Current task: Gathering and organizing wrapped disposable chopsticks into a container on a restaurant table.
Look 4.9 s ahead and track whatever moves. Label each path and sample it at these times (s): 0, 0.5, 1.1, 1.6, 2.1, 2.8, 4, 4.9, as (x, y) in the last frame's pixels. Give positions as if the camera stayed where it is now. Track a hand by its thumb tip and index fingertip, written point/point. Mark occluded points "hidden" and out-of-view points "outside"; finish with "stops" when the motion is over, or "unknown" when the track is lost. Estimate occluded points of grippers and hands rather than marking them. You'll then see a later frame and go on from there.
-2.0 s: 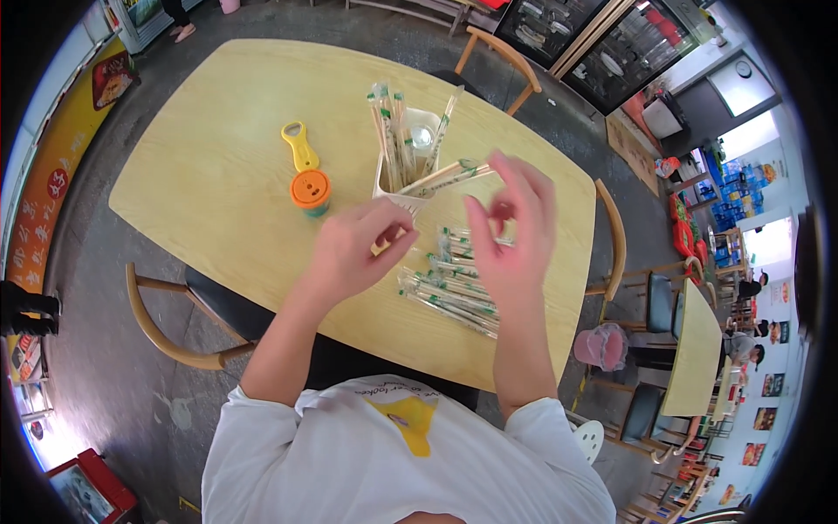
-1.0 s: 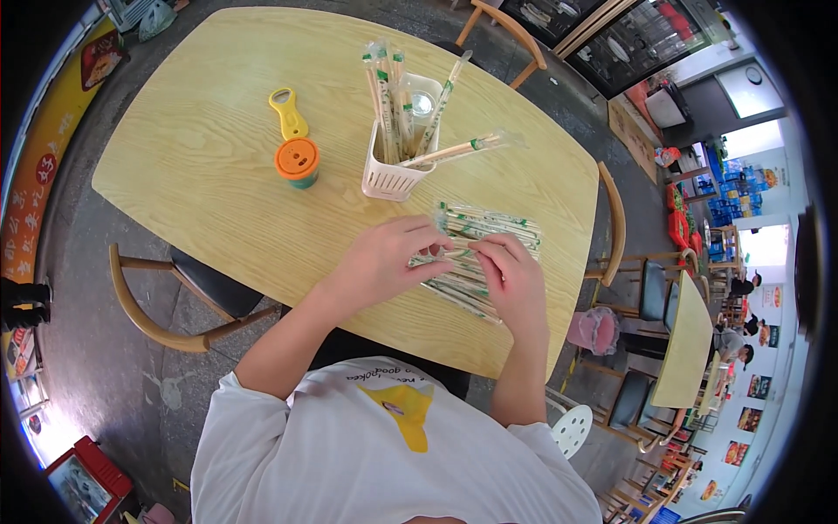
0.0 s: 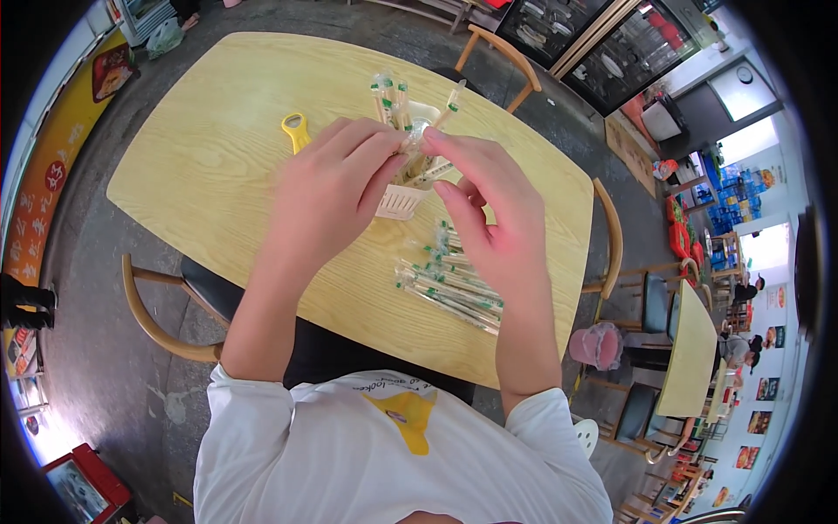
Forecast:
wrapped chopstick pair: (411, 144) (407, 152) (399, 165) (399, 165) (399, 165) hidden hidden hidden
wrapped chopstick pair: hidden hidden (460, 257) (461, 259) (486, 266) (416, 159) (406, 151) (406, 151)
left hand: (395, 158)/(396, 146) (404, 165)/(404, 151) (431, 272)/(432, 265) (438, 281)/(436, 274) (459, 286)/(475, 256) (406, 176)/(408, 158) (432, 284)/(436, 261) (438, 241)/(448, 228)
right hand: (443, 186)/(424, 140) (435, 181)/(419, 139) (476, 260)/(477, 246) (476, 260)/(477, 254) (485, 268)/(506, 245) (427, 158)/(421, 122) (479, 253)/(481, 247) (477, 257)/(479, 238)

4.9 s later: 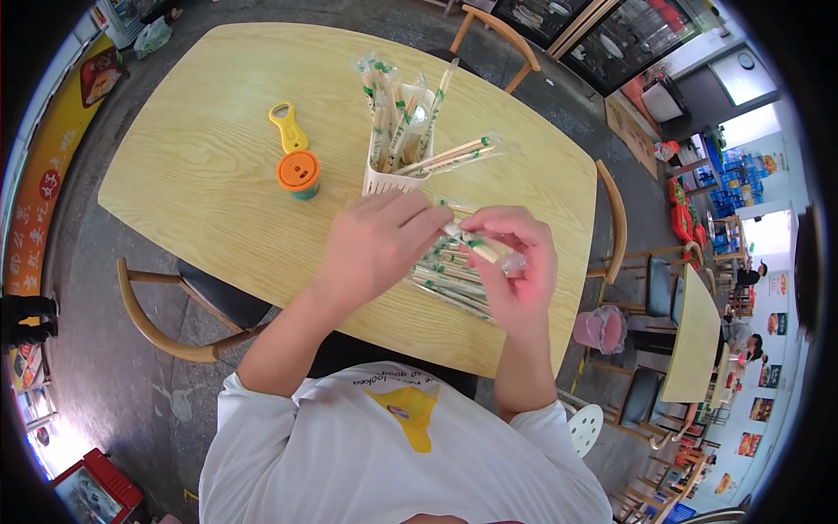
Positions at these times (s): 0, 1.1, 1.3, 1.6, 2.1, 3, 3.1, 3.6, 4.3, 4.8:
wrapped chopstick pair: (469, 240) (379, 112) (355, 113) (350, 121) (414, 137) hidden hidden hidden hidden hidden
wrapped chopstick pair: hidden hidden hidden hidden hidden (470, 228) (470, 228) (464, 233) (449, 160) (407, 138)
left hand: (436, 230)/(445, 216) (382, 142)/(385, 130) (368, 139)/(371, 131) (359, 146)/(368, 141) (399, 160)/(398, 146) (412, 247)/(415, 238) (423, 248)/(425, 235) (432, 247)/(436, 228) (421, 164)/(418, 150) (391, 176)/(382, 153)
right hand: (477, 246)/(479, 227) (456, 135)/(475, 96) (445, 130)/(456, 95) (410, 142)/(406, 117) (431, 142)/(432, 89) (483, 214)/(485, 199) (481, 228)/(480, 215) (487, 236)/(487, 230) (459, 174)/(481, 129) (420, 138)/(438, 111)

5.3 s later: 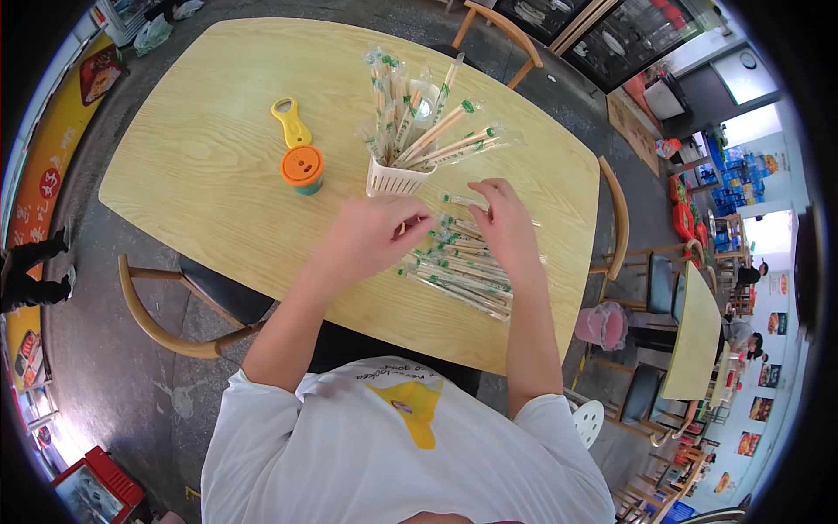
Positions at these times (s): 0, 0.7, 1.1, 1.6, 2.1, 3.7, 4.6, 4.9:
wrapped chopstick pair: (477, 204) (490, 211) (512, 198) (406, 143) (402, 153) hidden hidden hidden
wrapped chopstick pair: hidden hidden (478, 230) (478, 230) (478, 230) (423, 142) hidden hidden
wrapped chopstick pair: hidden hidden hidden hidden hidden hidden (473, 233) (487, 215)
left hand: (429, 225)/(422, 221) (432, 240)/(431, 227) (454, 199)/(455, 183) (395, 177)/(392, 159) (425, 246)/(425, 237) (409, 199)/(420, 186) (453, 238)/(453, 224) (476, 242)/(482, 218)
right hand: (474, 207)/(476, 194) (472, 218)/(473, 209) (512, 210)/(533, 188) (417, 143)/(413, 112) (481, 225)/(479, 212) (434, 155)/(438, 113) (488, 236)/(491, 229) (495, 228)/(500, 212)

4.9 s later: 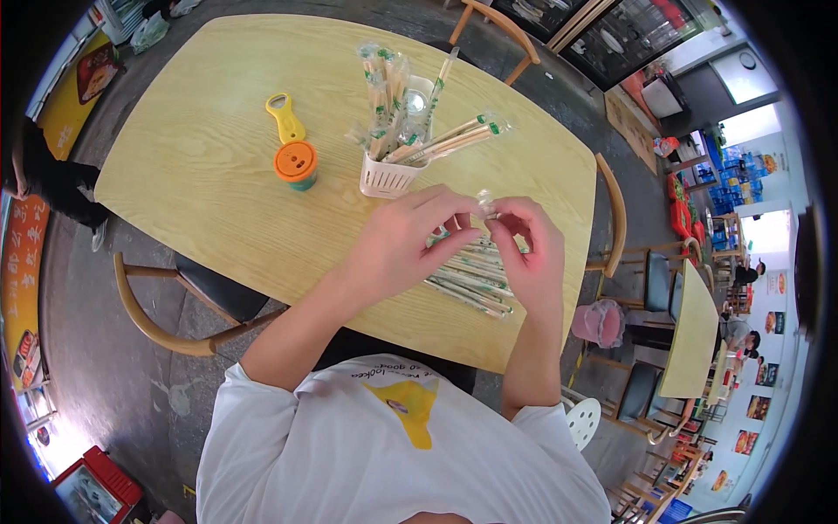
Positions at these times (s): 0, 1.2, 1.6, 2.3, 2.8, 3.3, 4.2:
wrapped chopstick pair: hidden (471, 235) (470, 241) (511, 202) (403, 130) (407, 139) (407, 139)
left hand: (470, 238)/(476, 213) (419, 241)/(427, 230) (431, 246)/(430, 237) (459, 204)/(468, 184) (393, 192)/(410, 174) (419, 235)/(424, 219) (453, 243)/(451, 229)
right hand: (490, 224)/(495, 207) (478, 194)/(475, 172) (481, 249)/(484, 242) (504, 202)/(585, 152) (421, 131)/(418, 88) (483, 204)/(480, 183) (477, 244)/(479, 234)

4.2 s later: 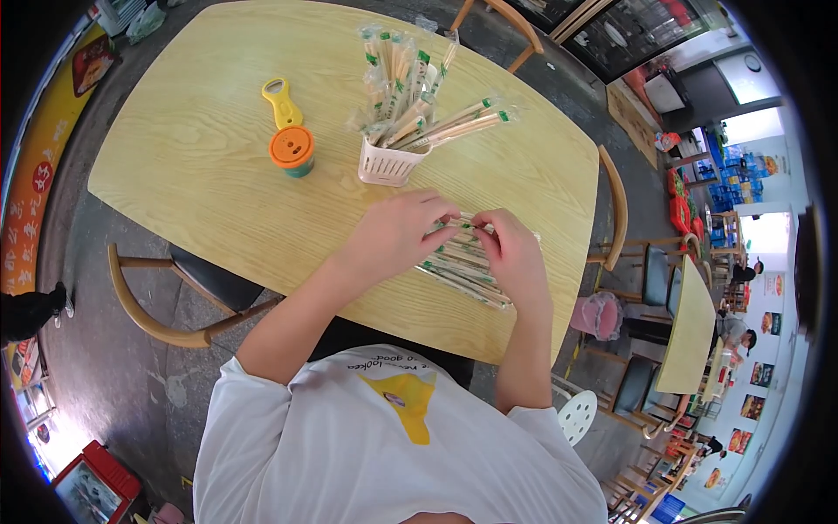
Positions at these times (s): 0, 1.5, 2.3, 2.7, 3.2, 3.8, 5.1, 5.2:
wrapped chopstick pair: (467, 223) (428, 108) hidden hidden hidden hidden hidden hidden
wrapped chopstick pair: hidden (475, 222) (475, 222) (475, 222) (475, 222) (475, 222) (458, 196) (464, 196)
left hand: (453, 232)/(451, 218) (417, 136)/(445, 109) (436, 190)/(447, 156) (390, 135)/(388, 108) (388, 106)/(387, 89) (373, 120)/(374, 103) (543, 452)/(557, 447) (588, 506)/(604, 492)
right hand: (478, 234)/(481, 223) (435, 111)/(428, 72) (454, 137)/(457, 131) (418, 102)/(434, 96) (413, 97)/(425, 76) (456, 118)/(468, 91) (473, 202)/(477, 193) (472, 198)/(476, 191)

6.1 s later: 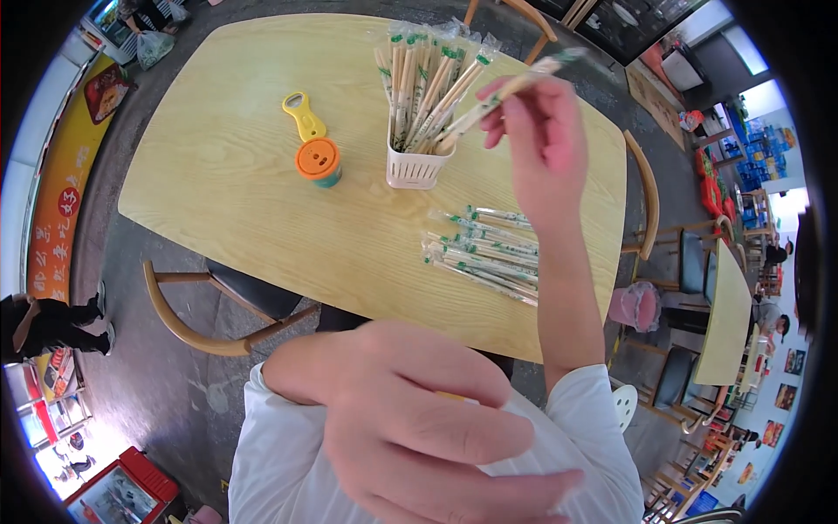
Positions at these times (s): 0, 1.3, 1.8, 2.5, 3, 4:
wrapped chopstick pair: (498, 100) (466, 110) stops
wrapped chopstick pair: (504, 216) (504, 216) (502, 227) (473, 165) (432, 81) (410, 102)
left hand: (531, 487)/(560, 479) (440, 203)/(436, 189) (473, 229)/(474, 217) (481, 176)/(491, 148) (429, 75)/(428, 48) (409, 93)/(407, 71)
right hand: (511, 101)/(513, 85) (514, 211)/(514, 196) (514, 236)/(517, 225) (473, 188)/(483, 166) (420, 100)/(428, 81) (403, 121)/(415, 112)

